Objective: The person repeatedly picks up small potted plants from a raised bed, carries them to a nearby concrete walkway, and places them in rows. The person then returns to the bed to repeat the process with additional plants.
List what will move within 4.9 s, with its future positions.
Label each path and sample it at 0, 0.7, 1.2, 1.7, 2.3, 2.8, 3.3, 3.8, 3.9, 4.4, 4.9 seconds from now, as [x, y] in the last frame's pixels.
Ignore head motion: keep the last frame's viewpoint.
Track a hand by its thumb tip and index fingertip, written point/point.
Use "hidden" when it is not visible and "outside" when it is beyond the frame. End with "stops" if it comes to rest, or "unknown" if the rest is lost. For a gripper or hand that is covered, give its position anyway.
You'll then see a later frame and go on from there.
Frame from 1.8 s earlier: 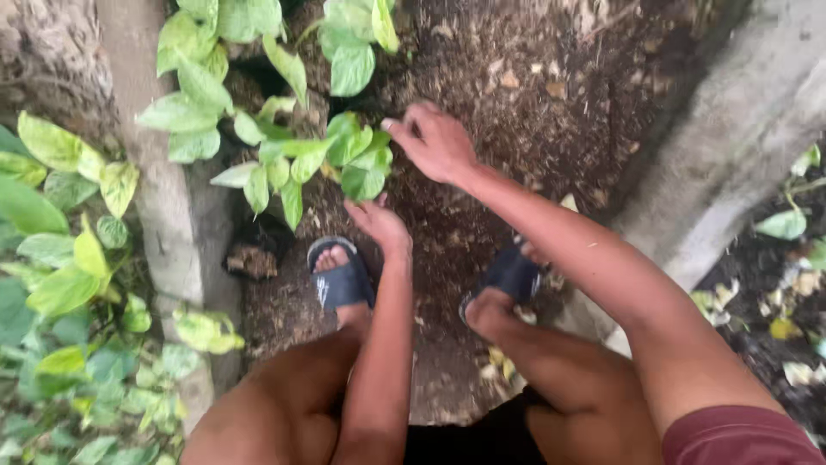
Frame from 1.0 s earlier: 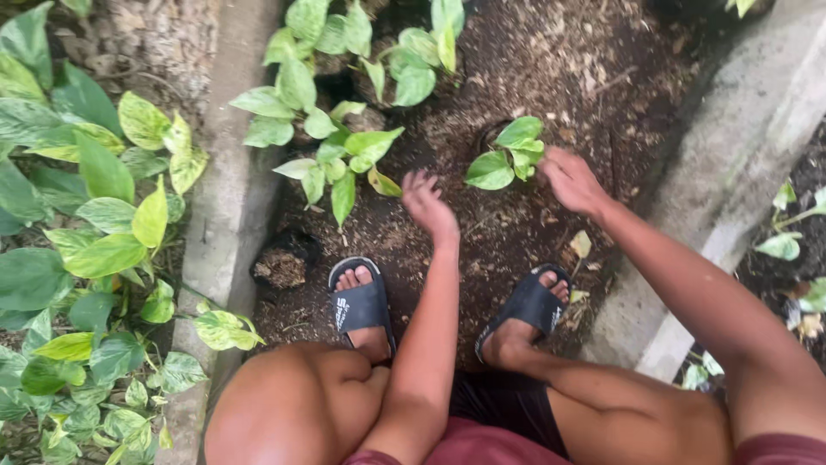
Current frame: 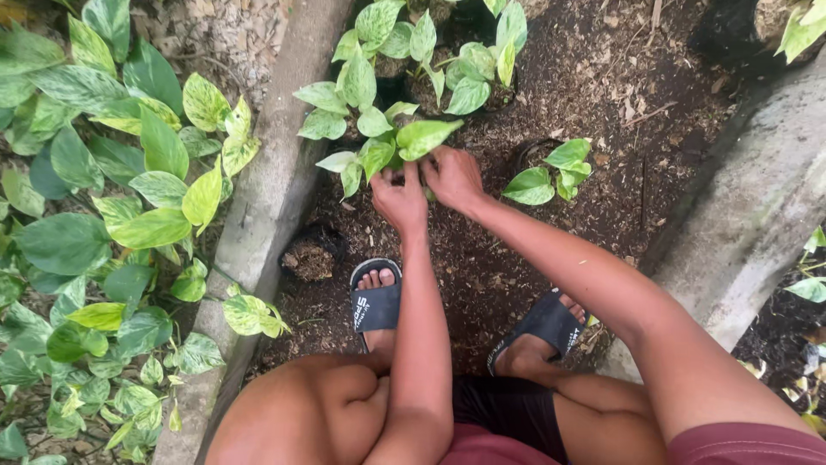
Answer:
potted plant with a long yellow-green leaf: [403, 142] [403, 139] [407, 136] [405, 134] [406, 139] [404, 135] [405, 133] [401, 132] stops
yellowing leaf with stem: [430, 194] [455, 202] hidden hidden hidden hidden hidden hidden hidden hidden hidden
left hand: [410, 140]/[383, 143] [406, 131]/[377, 126] [409, 134]/[377, 128] [409, 136]/[381, 129] [406, 136]/[389, 131] [404, 142]/[396, 142] [405, 141]/[397, 140] [404, 140]/[395, 142] [404, 140]/[395, 141] stops
right hand: [425, 162]/[426, 152] [430, 163]/[411, 132] [438, 160]/[420, 144] [435, 157]/[419, 142] [429, 144]/[431, 139] [416, 144]/[413, 130] [421, 137]/[415, 127] [411, 134]/[408, 125] [411, 137]/[408, 127] [413, 133]/[414, 130] [407, 133]/[406, 120]

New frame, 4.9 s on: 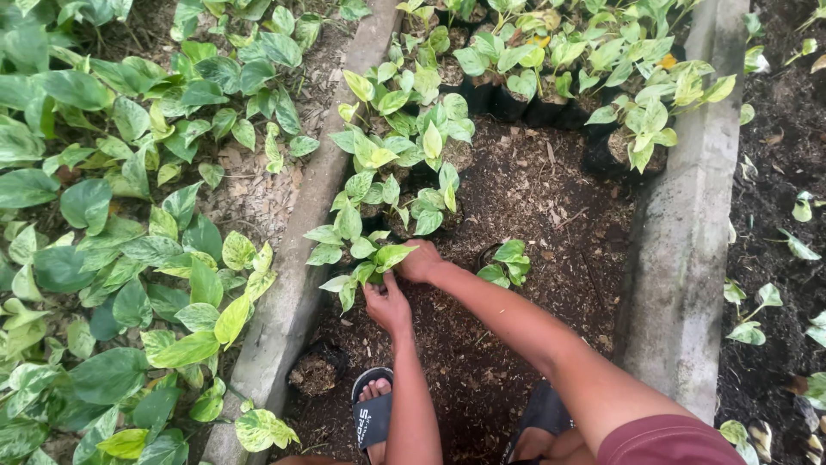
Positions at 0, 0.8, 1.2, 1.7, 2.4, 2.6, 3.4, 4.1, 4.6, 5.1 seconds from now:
small potted plant with round green leaves: [502, 265] [502, 265] [502, 265] [502, 265] [502, 265] [502, 265] [502, 265] [502, 265] [505, 276] [522, 317]
potted plant with a long yellow-green leaf: [381, 262] [380, 264] [381, 267] [385, 271] [381, 270] [378, 272] [379, 273] [388, 276] [464, 268] [523, 253]
left hand: [387, 268]/[377, 269] [388, 273]/[381, 272] [392, 274]/[381, 276] [379, 293]/[382, 289] [370, 291]/[369, 282] [368, 291]/[367, 285] [363, 289]/[360, 283] [379, 282]/[379, 278] [457, 281]/[450, 278] [503, 266]/[500, 268]
right hand: [390, 265]/[388, 256] [389, 262]/[387, 258] [388, 268]/[386, 262] [430, 299]/[428, 292] [625, 394]/[694, 383] outside/[810, 462] outside [564, 219]/[568, 228] [521, 284]/[510, 279] [532, 305]/[522, 306]

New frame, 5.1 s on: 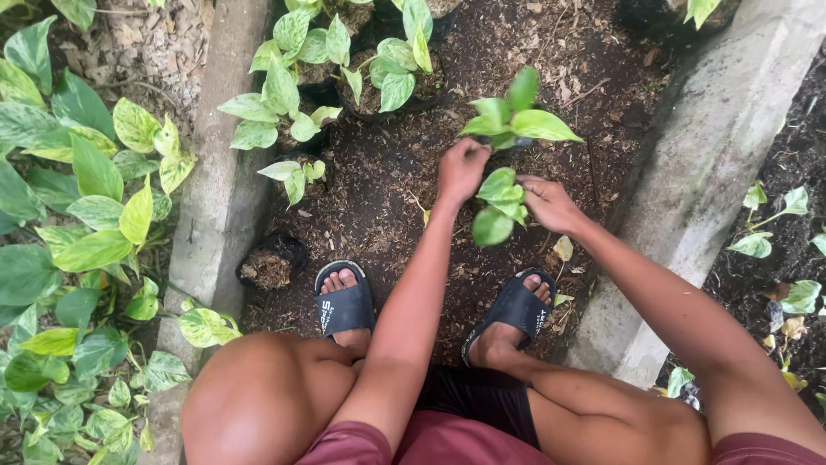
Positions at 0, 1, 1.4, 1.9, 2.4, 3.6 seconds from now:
tiny potted plant with pale leaves: [296, 176] [308, 175] [452, 138] [457, 131] stops
potted plant with pale marbled leaves: [280, 114] [280, 114] [280, 114] [280, 114] [280, 114] [299, 88]
left hand: [489, 142]/[486, 144] [332, 183]/[348, 187] [464, 153]/[467, 170] [425, 150]/[430, 154] [330, 132]/[299, 118] [352, 81]/[304, 45]
right hand: [518, 189]/[507, 188] [541, 174]/[553, 168] [530, 176]/[535, 169] [534, 163]/[540, 150] [536, 146]/[545, 129] [530, 146]/[539, 130]

